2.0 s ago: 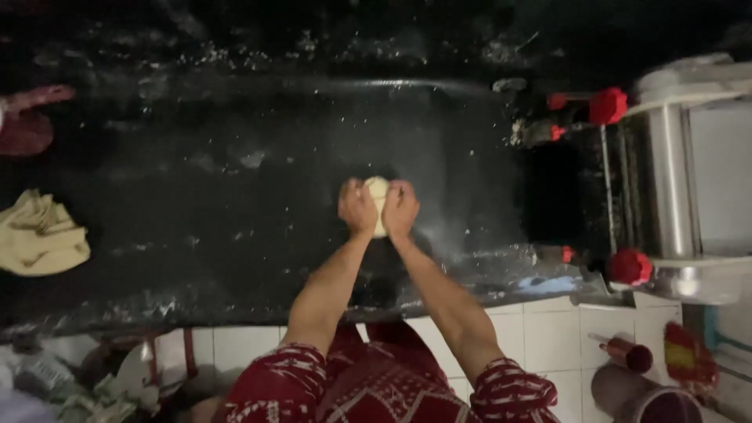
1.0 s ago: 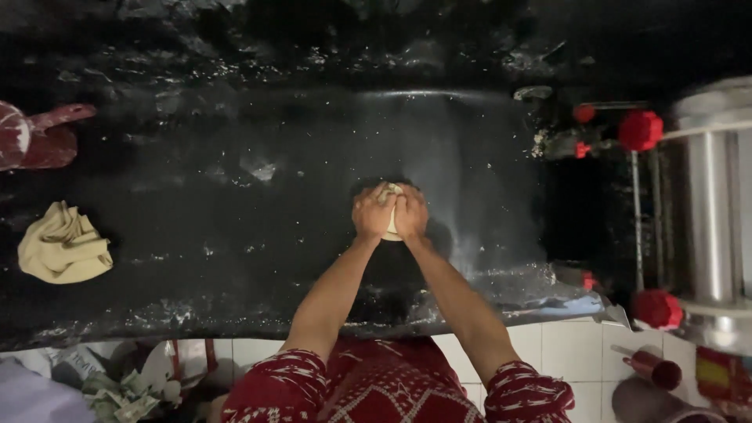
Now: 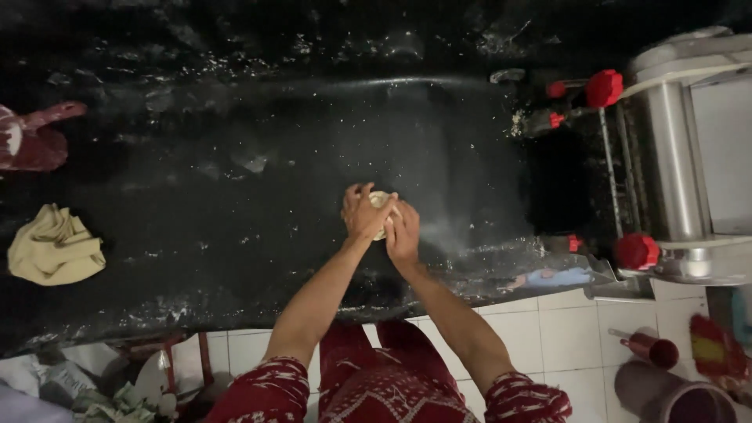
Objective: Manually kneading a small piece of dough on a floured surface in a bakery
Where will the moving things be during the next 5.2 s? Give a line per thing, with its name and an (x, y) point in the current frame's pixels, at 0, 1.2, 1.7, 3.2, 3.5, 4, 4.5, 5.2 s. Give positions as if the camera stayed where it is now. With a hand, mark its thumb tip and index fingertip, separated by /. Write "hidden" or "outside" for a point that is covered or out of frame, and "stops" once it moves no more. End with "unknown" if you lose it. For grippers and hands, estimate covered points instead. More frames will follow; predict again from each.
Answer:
small ball of pale dough: (378, 215) (378, 205) (380, 213) (375, 234) (377, 232) (378, 207) (374, 223) (371, 212)
left hand: (395, 198)/(372, 186) (362, 175)/(362, 187) (369, 189)/(370, 188) (354, 218)/(355, 221) (351, 217)/(355, 219) (381, 188)/(371, 181) (373, 204)/(357, 203) (357, 177)/(359, 191)
right hand: (385, 218)/(387, 208) (372, 164)/(376, 176) (378, 192)/(383, 199) (381, 199)/(382, 210) (386, 192)/(384, 205) (397, 199)/(394, 198) (387, 206)/(388, 212) (377, 179)/(377, 185)

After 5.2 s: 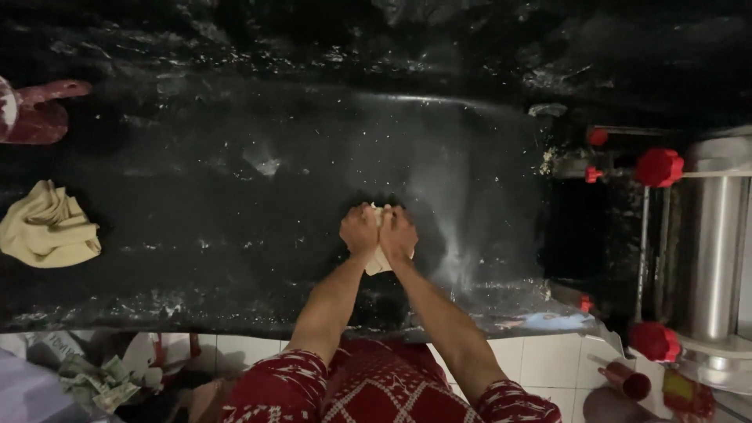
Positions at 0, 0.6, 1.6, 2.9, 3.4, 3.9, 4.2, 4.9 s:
small ball of pale dough: (377, 241) (380, 247) (376, 264) (391, 258) (384, 251) (389, 244) (389, 248) (389, 259)
left hand: (367, 204)/(368, 213) (379, 212)/(375, 219) (371, 245)/(365, 247) (399, 241)/(388, 241) (370, 235)/(364, 228) (369, 224)/(371, 229) (366, 224)/(372, 233) (404, 242)/(372, 229)
right hand: (388, 210)/(387, 213) (371, 262)/(400, 216) (383, 238)/(385, 241) (407, 262)/(401, 255) (381, 236)/(390, 231) (389, 214)/(393, 221) (390, 217)/(396, 225) (395, 257)/(396, 237)

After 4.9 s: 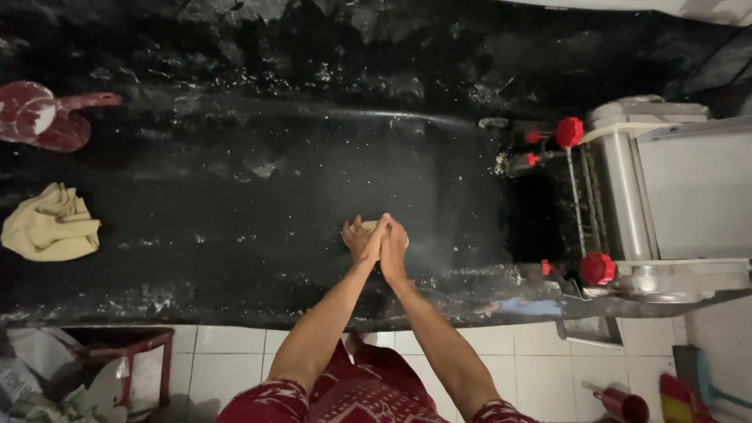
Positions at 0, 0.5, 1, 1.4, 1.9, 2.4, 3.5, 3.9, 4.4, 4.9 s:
small ball of pale dough: (376, 236) (377, 236) (378, 227) (380, 226) (385, 236) (366, 232) (376, 219) (364, 222) (365, 218) (364, 214)
left hand: (389, 218)/(360, 217) (370, 213)/(352, 214) (361, 203)/(360, 212) (366, 199)/(362, 207) (379, 216)/(377, 206) (356, 223)/(357, 219) (382, 211)/(379, 205) (379, 209)/(343, 203) (357, 197)/(353, 205) (351, 188)/(350, 200)
right hand: (382, 229)/(382, 214) (380, 211)/(379, 211) (379, 194)/(380, 205) (394, 197)/(392, 199) (399, 214)/(396, 218) (369, 212)/(366, 216) (395, 214)/(391, 210) (388, 216)/(385, 217) (360, 194)/(369, 202) (368, 187)/(372, 198)

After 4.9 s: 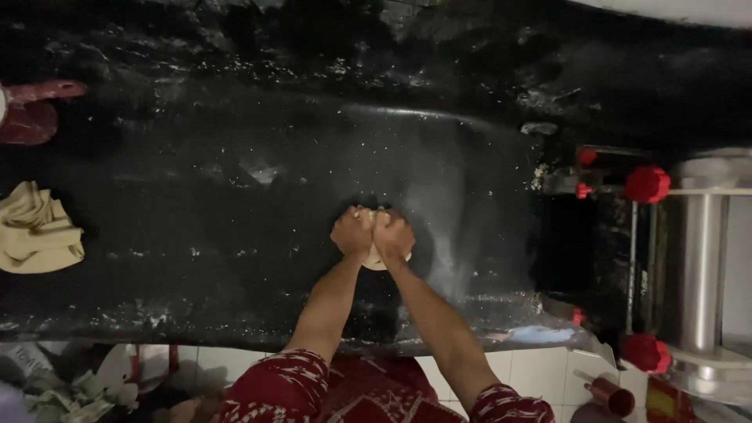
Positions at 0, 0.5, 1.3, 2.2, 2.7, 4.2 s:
small ball of pale dough: (375, 241) (377, 254) (385, 246) (397, 253) (406, 269) (383, 251)
left hand: (361, 209)/(360, 221) (364, 201)/(376, 214) (372, 226)/(377, 228) (408, 226)/(397, 224) (432, 244)/(408, 250) (374, 230)/(368, 239)
right hand: (382, 212)/(385, 219) (405, 238)/(394, 231) (400, 225)/(395, 223) (393, 260)/(418, 232) (403, 278)/(420, 255) (371, 217)/(383, 219)

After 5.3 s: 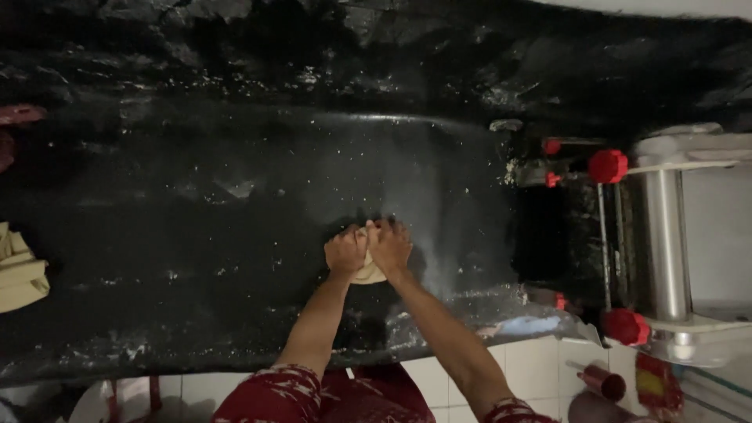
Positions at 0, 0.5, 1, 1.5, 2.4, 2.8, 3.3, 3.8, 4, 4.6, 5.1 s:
small ball of pale dough: (368, 256) (370, 251) (374, 264) (368, 281) (369, 259) (373, 257) (386, 281) (376, 275) (375, 269) (376, 255) (379, 260)
left hand: (358, 232)/(357, 241) (358, 228)/(358, 240) (381, 247)/(370, 250) (365, 263)/(345, 252) (353, 240)/(346, 236) (362, 231)/(353, 226) (390, 256)/(380, 257) (378, 265)/(379, 257) (365, 253)/(370, 250) (374, 219)/(368, 218) (393, 243)/(384, 234)
right hand: (369, 222)/(378, 226) (374, 218)/(377, 223) (400, 246)/(392, 250) (383, 269)/(383, 263) (372, 222)/(375, 235) (397, 231)/(391, 236) (409, 272)/(404, 270) (390, 260)/(380, 252) (383, 248)/(373, 245) (393, 225)/(384, 230) (399, 259)/(396, 254)

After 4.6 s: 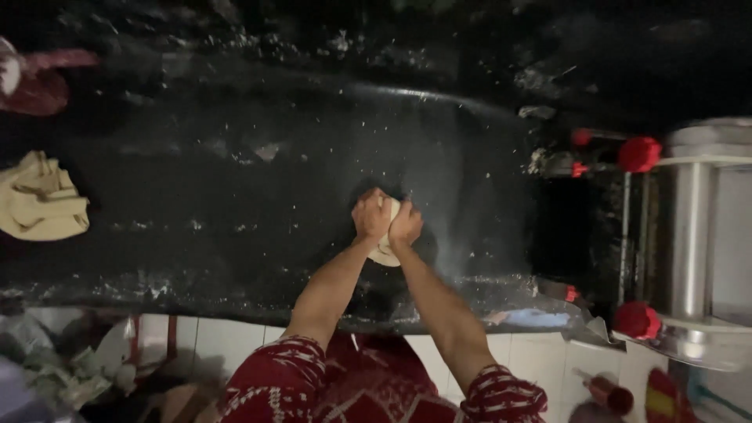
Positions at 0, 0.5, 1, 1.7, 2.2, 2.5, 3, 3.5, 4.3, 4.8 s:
small ball of pale dough: (385, 231) (388, 235) (381, 231) (378, 222) (379, 246) (374, 260) (381, 257) (377, 242) (371, 243) (369, 250)
left hand: (388, 197)/(382, 195) (404, 220)/(396, 211) (389, 213)/(386, 209) (376, 190)/(373, 202) (378, 224)/(378, 226) (386, 245)/(369, 231) (375, 231)/(373, 231) (375, 206)/(374, 218) (367, 209)/(369, 219) (367, 227)/(362, 222)
right hand: (406, 202)/(396, 208) (407, 236)/(405, 231) (396, 204)/(386, 211) (396, 192)/(392, 198) (398, 233)/(388, 231) (385, 266)/(383, 266) (389, 231)/(384, 231) (397, 214)/(391, 225) (394, 218)/(383, 223) (378, 239)/(377, 243)

